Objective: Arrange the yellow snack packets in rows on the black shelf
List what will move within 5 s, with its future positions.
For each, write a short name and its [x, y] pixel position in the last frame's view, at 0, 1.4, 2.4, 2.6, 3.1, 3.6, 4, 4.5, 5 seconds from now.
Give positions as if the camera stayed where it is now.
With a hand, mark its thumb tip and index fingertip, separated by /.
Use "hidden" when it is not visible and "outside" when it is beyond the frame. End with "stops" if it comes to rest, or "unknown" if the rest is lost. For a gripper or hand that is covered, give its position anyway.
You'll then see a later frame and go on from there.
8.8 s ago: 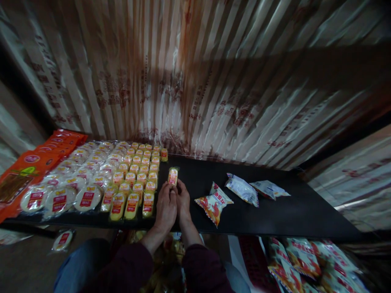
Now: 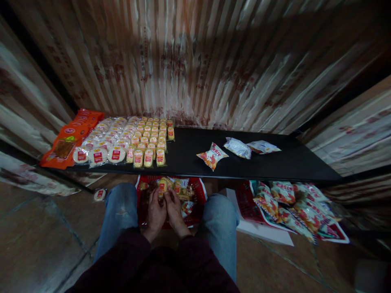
yellow snack packet with red label: [162, 188] [168, 194] [166, 193] [167, 193] [166, 195] [166, 195] [169, 200] [169, 201] [171, 197]
left hand: [163, 198]/[161, 188] [164, 199]/[159, 188] [165, 198]/[165, 192] [165, 198]/[164, 192] [164, 199]/[165, 196] [164, 197]/[165, 196] [167, 202]/[170, 198] unknown

